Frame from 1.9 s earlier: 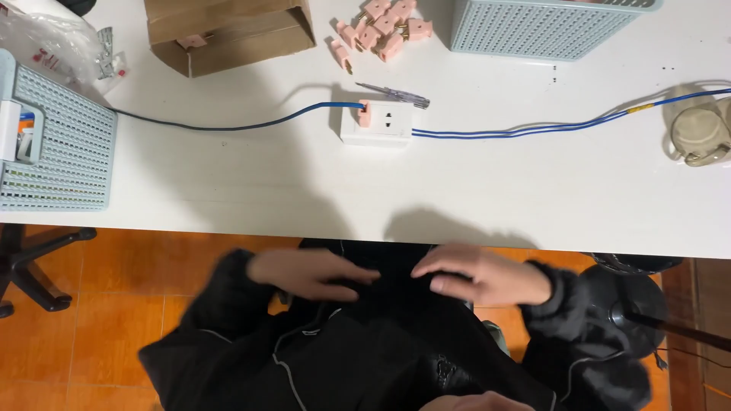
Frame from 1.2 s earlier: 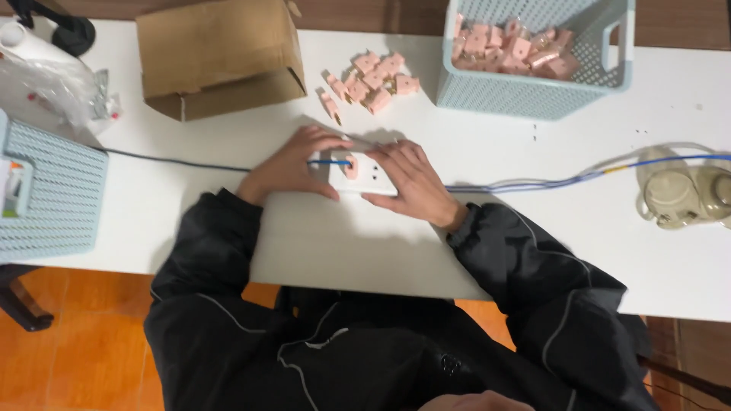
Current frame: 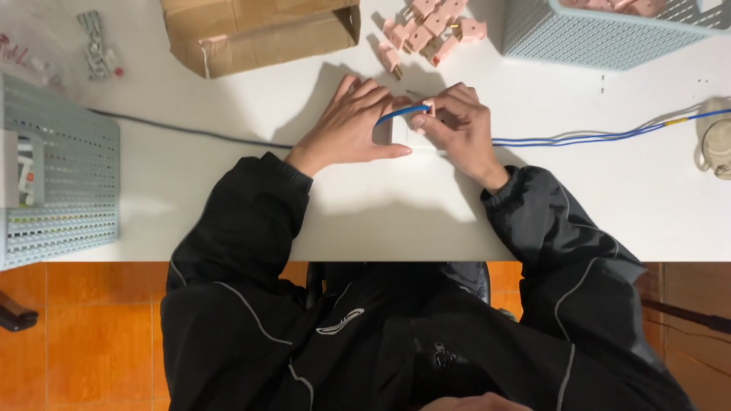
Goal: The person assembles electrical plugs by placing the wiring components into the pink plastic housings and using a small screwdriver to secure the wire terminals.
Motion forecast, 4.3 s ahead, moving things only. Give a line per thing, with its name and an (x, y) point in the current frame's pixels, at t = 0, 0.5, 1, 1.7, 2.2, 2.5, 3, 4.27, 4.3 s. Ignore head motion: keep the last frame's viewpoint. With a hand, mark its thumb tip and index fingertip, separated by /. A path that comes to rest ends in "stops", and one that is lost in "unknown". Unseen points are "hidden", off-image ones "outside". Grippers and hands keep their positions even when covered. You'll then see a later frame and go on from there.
pink plug with blue cable: (429, 110) (452, 121) (447, 122) stops
right hand: (413, 119)/(417, 118) (432, 131)/(439, 110) (428, 133)/(434, 110) (423, 133)/(430, 113) (427, 129)/(431, 110) (427, 136)/(432, 112) (424, 140)/(432, 112) (416, 141)/(425, 106) (416, 141)/(424, 106)

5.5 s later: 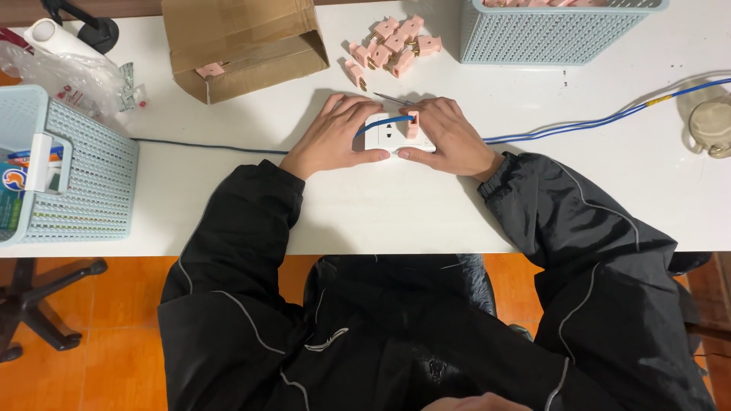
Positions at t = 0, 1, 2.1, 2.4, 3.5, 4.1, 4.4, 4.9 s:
right hand: (400, 154)/(403, 114) (400, 155)/(401, 115) (400, 153)/(400, 113) (400, 153)/(400, 113) (399, 154)/(400, 115) (406, 163)/(411, 114) (410, 374)/(400, 372) (431, 408)/outside

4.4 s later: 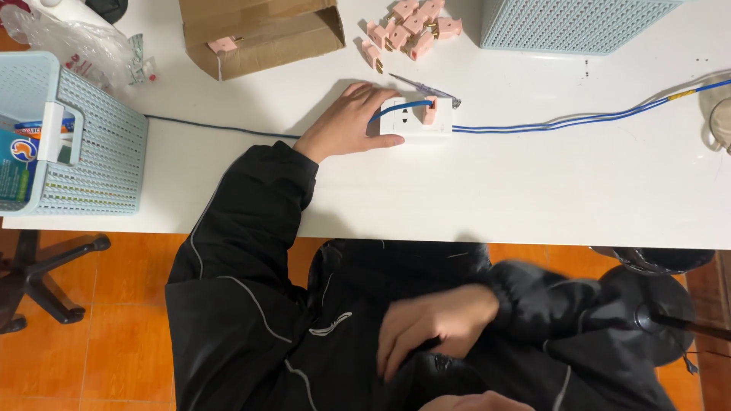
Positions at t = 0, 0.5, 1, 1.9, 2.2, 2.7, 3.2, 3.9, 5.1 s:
right hand: (423, 358)/(412, 355) (445, 391)/(430, 403) (450, 386)/(437, 391) (429, 148)/(427, 102) (418, 144)/(427, 78) (416, 141)/(419, 96) stops

